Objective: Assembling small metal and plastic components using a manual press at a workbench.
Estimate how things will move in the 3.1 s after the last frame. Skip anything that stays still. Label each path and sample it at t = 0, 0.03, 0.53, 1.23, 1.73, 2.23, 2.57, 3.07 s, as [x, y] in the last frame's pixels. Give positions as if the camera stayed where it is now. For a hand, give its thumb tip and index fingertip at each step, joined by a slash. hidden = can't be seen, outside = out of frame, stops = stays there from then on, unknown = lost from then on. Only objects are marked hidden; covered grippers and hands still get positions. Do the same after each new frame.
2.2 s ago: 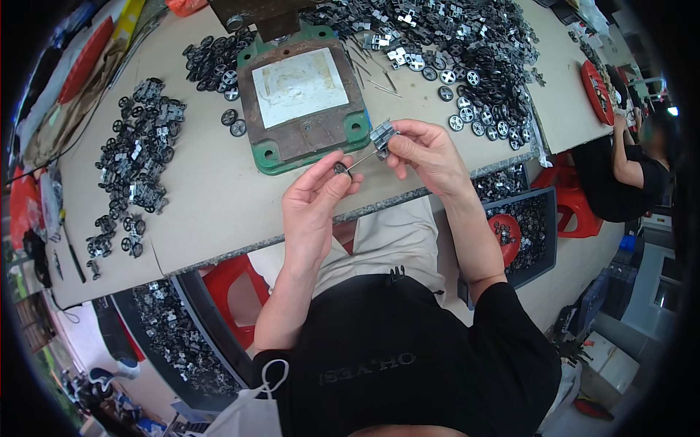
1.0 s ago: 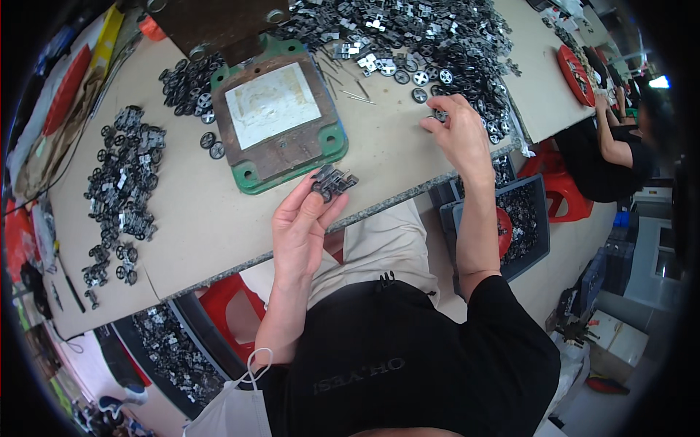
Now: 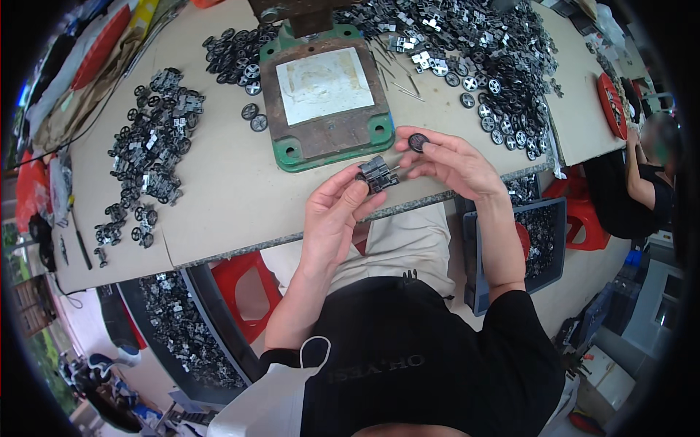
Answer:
black spoked toy wheel: [362, 181] [361, 181] [357, 177] [359, 178] [361, 180] [360, 189] [314, 78] [316, 81]
thin metal axle: [387, 173] [387, 172] [384, 169] [385, 170] [387, 171] [366, 175] [308, 69] [312, 71]
grey toy gearbox: [377, 174] [377, 173] [373, 172] [376, 173] [376, 173] [357, 172] [311, 67] [313, 70]
black spoked toy wheel: [418, 142] [416, 144] [402, 159] [403, 164] [401, 166] [372, 163] [303, 58] [308, 58]
left hand: [357, 185]/[362, 165] [356, 185]/[361, 166] [356, 184]/[357, 162] [364, 189]/[360, 163] [367, 192]/[360, 167] [359, 180]/[360, 154] [310, 73]/[304, 62] [312, 75]/[305, 66]
right hand: [421, 150]/[400, 134] [422, 150]/[401, 134] [404, 181]/[389, 145] [404, 187]/[389, 151] [400, 163]/[397, 170] [383, 173]/[377, 153] [396, 155]/[392, 139] [413, 154]/[411, 140]

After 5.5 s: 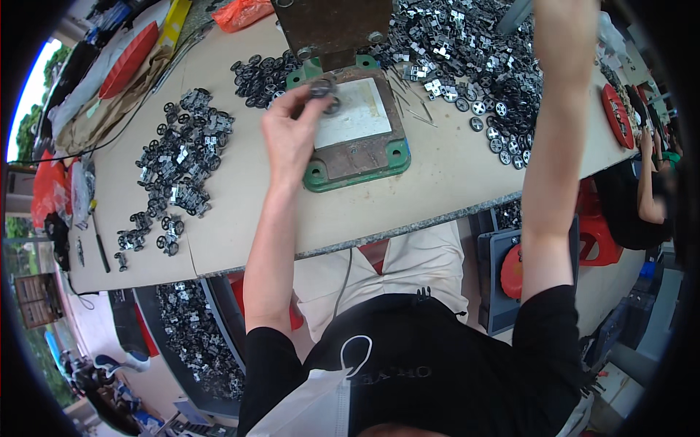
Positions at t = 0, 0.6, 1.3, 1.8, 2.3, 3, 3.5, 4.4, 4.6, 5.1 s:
black spoked toy wheel: [276, 137] [276, 137] [256, 131] [363, 201] [370, 194] [380, 199] [384, 199] [377, 193] stops
thin metal axle: hidden [415, 118] [415, 118] [409, 120] [394, 167] [391, 196] [397, 196] [396, 184] stops
grey toy gearbox: [433, 87] [433, 87] [433, 87] [433, 87] [433, 87] [433, 87] [431, 90] [424, 163] [418, 164] [415, 166]
left hand: [320, 100]/[313, 93] [245, 125]/[237, 121] [259, 141]/[254, 129] [353, 208]/[359, 185] [362, 200]/[367, 177] [377, 205]/[378, 183] [375, 204]/[380, 184] [371, 198]/[374, 178] unknown

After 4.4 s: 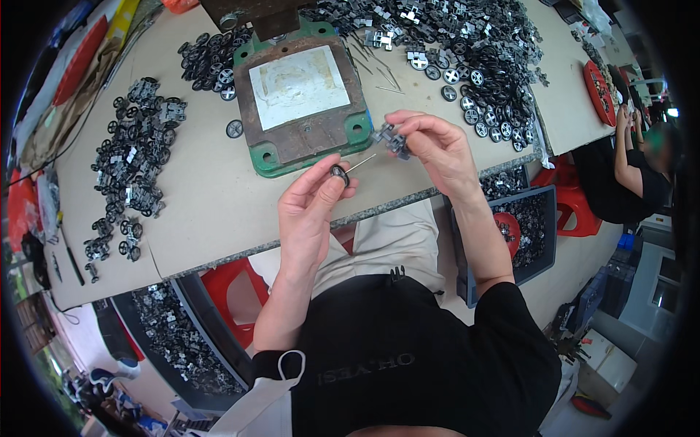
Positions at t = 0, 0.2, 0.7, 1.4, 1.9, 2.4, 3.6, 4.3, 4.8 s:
grey toy gearbox: [393, 140] [387, 140] [383, 142] [381, 141] [376, 142] [375, 146] [376, 142] [358, 164] [361, 164]
right hand: [407, 144]/[396, 125] [401, 140]/[393, 115] [395, 150]/[392, 118] [393, 152]/[394, 121] [386, 160]/[388, 126] [383, 161]/[384, 129] [383, 157]/[384, 129] [377, 167]/[380, 129] [439, 106]/[439, 88]

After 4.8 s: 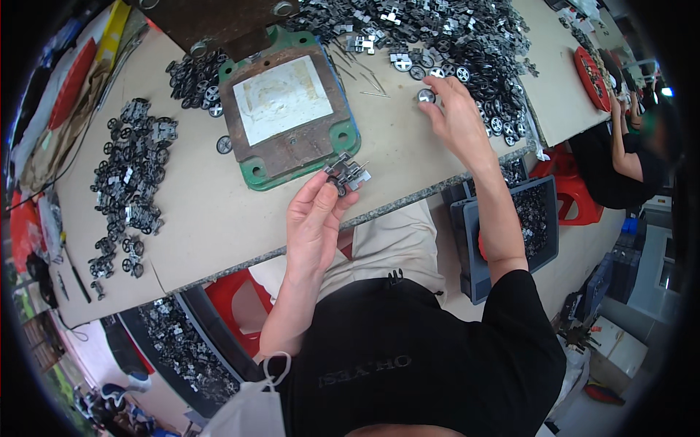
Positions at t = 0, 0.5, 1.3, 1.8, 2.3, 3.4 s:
black spoked toy wheel: [336, 187] [334, 189] [332, 184] [338, 188] [335, 190] [276, 96]
thin metal axle: [353, 176] [353, 176] [355, 172] [358, 173] [353, 174] [272, 86]
grey toy gearbox: [348, 173] [347, 176] [345, 174] [350, 176] [346, 176] [274, 84]
black spoked toy wheel: [427, 97] [368, 166] [369, 164] [370, 162] [364, 163] [265, 76]
left hand: [322, 189]/[330, 169] [326, 191]/[330, 171] [332, 194]/[328, 172] [330, 190]/[333, 172] [328, 193]/[331, 173] [270, 94]/[262, 81]
right hand: [425, 107]/[425, 88] [378, 170]/[356, 155] [378, 168]/[361, 152] [374, 168]/[360, 152] [372, 171]/[360, 146] [376, 151]/[371, 134]

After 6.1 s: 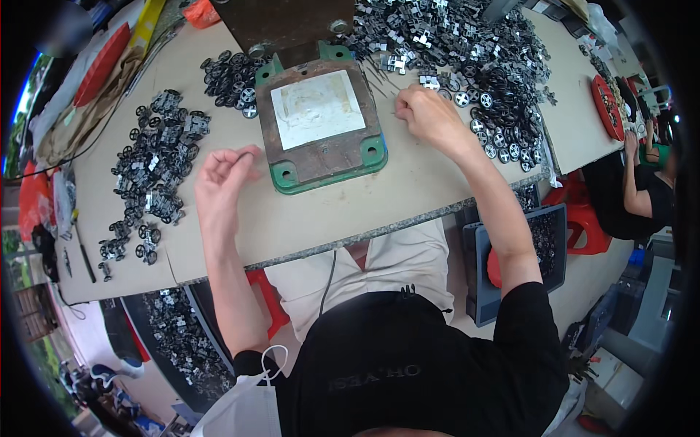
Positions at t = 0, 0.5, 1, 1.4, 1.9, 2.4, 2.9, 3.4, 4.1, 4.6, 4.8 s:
black spoked toy wheel: [243, 156] [340, 199] [348, 201] [350, 200] [353, 193] [364, 200] [356, 192] [356, 193] [354, 194] [349, 194] [351, 199]
thin metal axle: hidden [363, 187] [352, 194] [353, 194] [368, 194] [381, 194] [375, 180] [376, 181] [373, 180] [371, 183] [375, 191]
grey toy gearbox: [430, 82] [430, 82] [430, 82] [430, 82] [430, 82] [439, 77] [406, 131] [398, 154] [396, 161] [401, 168] [407, 188]
left hand: [254, 160]/[249, 154] [330, 196]/[344, 179] [337, 198]/[350, 182] [339, 195]/[350, 180] [347, 200]/[355, 179] [351, 200]/[361, 179] [349, 195]/[355, 172] [355, 197]/[354, 174] [353, 198]/[352, 176] [353, 200]/[348, 178] [348, 202]/[352, 182]
right hand: [405, 111]/[405, 109] [373, 173]/[368, 164] [365, 188]/[362, 178] [364, 190]/[362, 180] [367, 196]/[364, 191] [424, 83]/[440, 70] [418, 142]/[412, 116] [415, 168]/[399, 141] [404, 177]/[404, 145] [400, 180]/[395, 160] [408, 182]/[401, 166]

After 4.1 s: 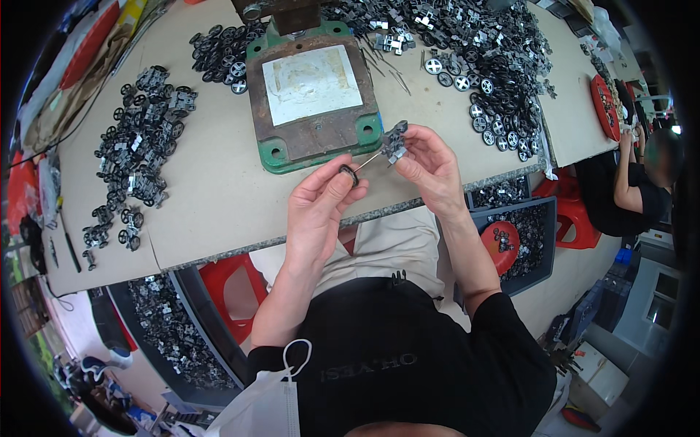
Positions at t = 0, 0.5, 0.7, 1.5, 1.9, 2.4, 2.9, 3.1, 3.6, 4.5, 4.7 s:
thin metal axle: [369, 161] [367, 164] [371, 172] [367, 175] [363, 182] [364, 177] [364, 177] [374, 171] [367, 172] stops
grey toy gearbox: [394, 142] [398, 149] [403, 171] [395, 169] [386, 171] [384, 166] [377, 169] [373, 170] [368, 173] [366, 170] [364, 170]
black spoked toy wheel: [445, 79] [445, 79] [445, 79] [445, 79] [445, 79] [445, 79] [445, 79] [445, 79] [444, 78] [434, 101] [422, 114]
left hand: [346, 178]/[345, 156] [346, 181]/[341, 158] [341, 183]/[345, 162] [346, 190]/[340, 163] [348, 193]/[341, 169] [348, 186]/[348, 164] [352, 186]/[348, 163] [356, 190]/[349, 165] [340, 180]/[351, 160] stops
right hand: [401, 159]/[401, 125] [397, 162]/[392, 141] [405, 164]/[399, 148] [406, 179]/[391, 147] [397, 180]/[381, 155] [393, 173]/[389, 142] [387, 174]/[381, 149] [383, 178]/[374, 155] [436, 86]/[437, 67] [436, 110]/[429, 88] [425, 131]/[416, 108]

